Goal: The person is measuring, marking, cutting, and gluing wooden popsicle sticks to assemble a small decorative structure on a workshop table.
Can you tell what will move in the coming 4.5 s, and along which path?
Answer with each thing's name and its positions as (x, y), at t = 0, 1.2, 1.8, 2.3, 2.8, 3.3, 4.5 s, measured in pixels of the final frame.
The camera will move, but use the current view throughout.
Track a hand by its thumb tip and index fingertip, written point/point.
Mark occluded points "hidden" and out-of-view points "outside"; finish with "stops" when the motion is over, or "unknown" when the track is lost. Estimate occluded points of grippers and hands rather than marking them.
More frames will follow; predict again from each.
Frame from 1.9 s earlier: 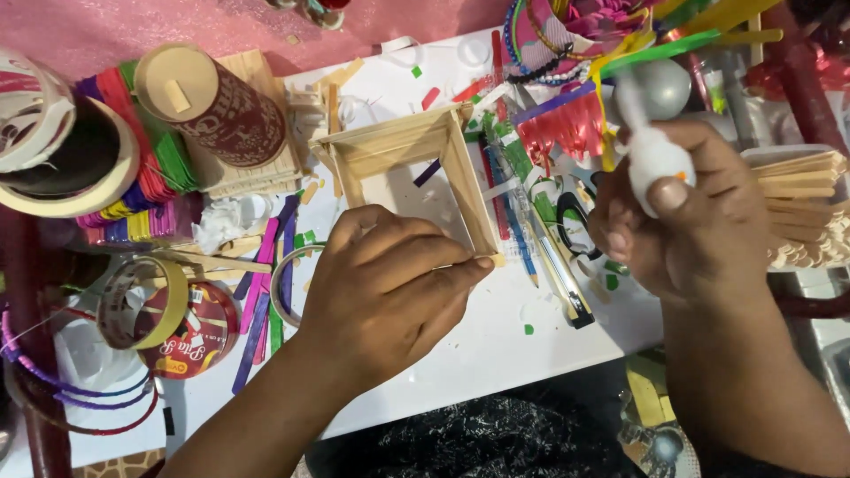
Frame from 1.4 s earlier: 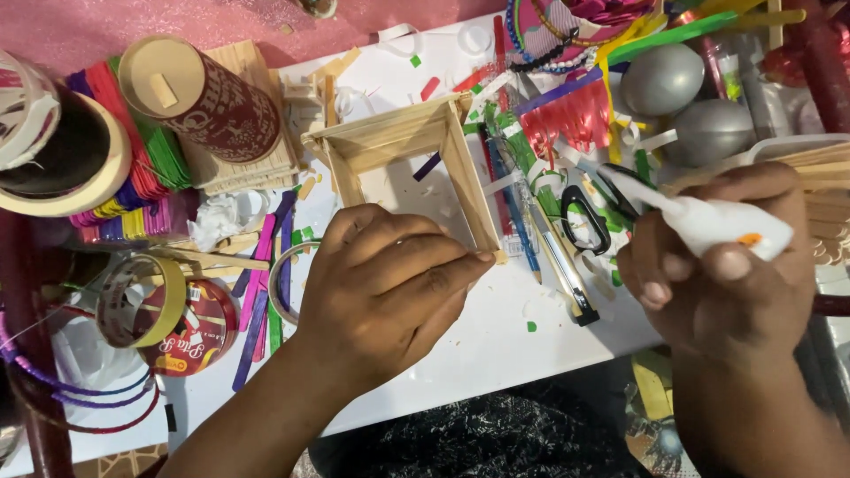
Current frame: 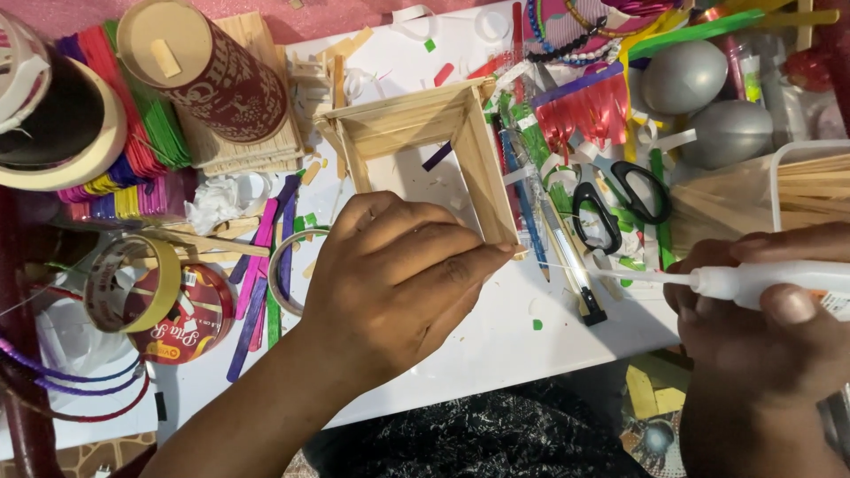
right hand: (779, 301)/(756, 258) (776, 306)/(745, 256) (776, 304)/(747, 257) (780, 305)/(739, 265) (779, 310)/(745, 263) (773, 306)/(734, 266) (778, 307)/(747, 273)

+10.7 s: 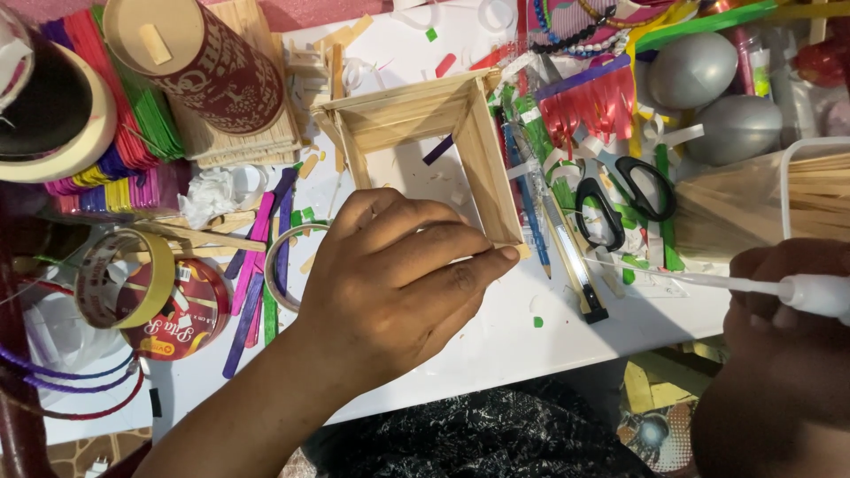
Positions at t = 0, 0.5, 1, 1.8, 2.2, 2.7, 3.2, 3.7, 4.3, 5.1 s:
white glue bottle with long nozzle: (831, 297) (830, 297) (826, 291) (797, 264) (762, 241) (810, 207) (782, 185) (759, 175) (771, 176) (755, 402)
left hand: (504, 259)/(508, 257) (498, 257)/(509, 254) (499, 255)/(509, 257) (498, 253)/(512, 253) stops
right hand: (741, 300)/(788, 328) (751, 297)/(790, 319) outside/(841, 272) (817, 274)/(776, 245) (758, 251)/(736, 225) outside/(770, 191) (807, 172)/(746, 173) (783, 156)/(711, 174) (791, 162)/(719, 171) (714, 357)/(637, 345)

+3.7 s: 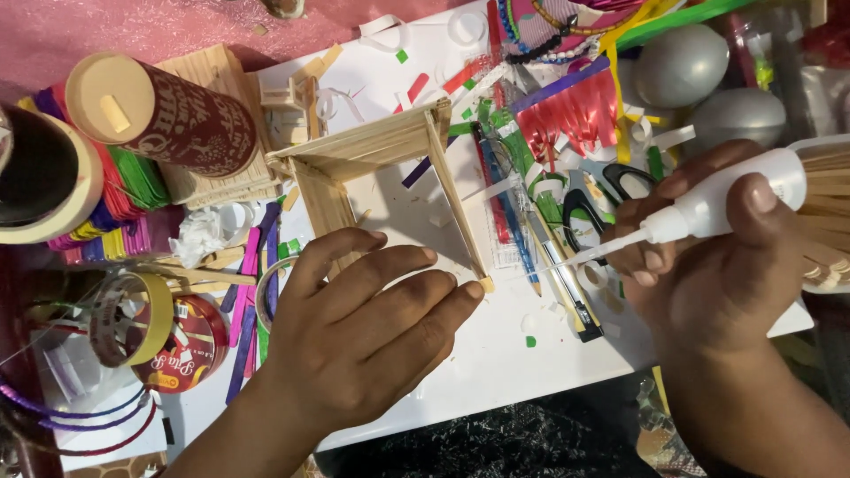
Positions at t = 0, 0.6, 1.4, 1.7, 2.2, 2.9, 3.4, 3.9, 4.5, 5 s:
white glue bottle with long nozzle: (722, 202) (734, 205) (752, 437) (696, 476) (686, 472) (685, 469) (677, 474) (675, 472) (683, 470) (782, 325)
right hand: (742, 185)/(677, 198) (750, 192)/(684, 196) (706, 386)/(628, 370) (663, 438)/(668, 406) (640, 437)/(646, 405) (639, 433)/(643, 402) (642, 456)/(636, 410) (641, 464)/(637, 411) (642, 435)/(645, 407) (828, 353)/(741, 298)

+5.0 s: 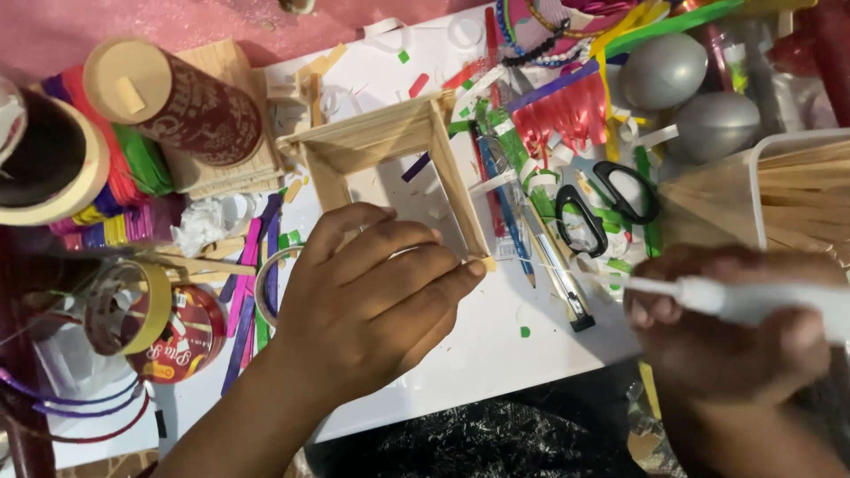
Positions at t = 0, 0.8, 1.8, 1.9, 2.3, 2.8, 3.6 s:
white glue bottle with long nozzle: (760, 303) (688, 176) (683, 181) (684, 180) (693, 181) (690, 184) (715, 216)
right hand: (801, 326)/(723, 280) (707, 156)/(631, 184) (700, 162)/(627, 189) (703, 161)/(630, 189) (709, 161)/(639, 191) (709, 163)/(636, 193) (743, 215)/(674, 197)

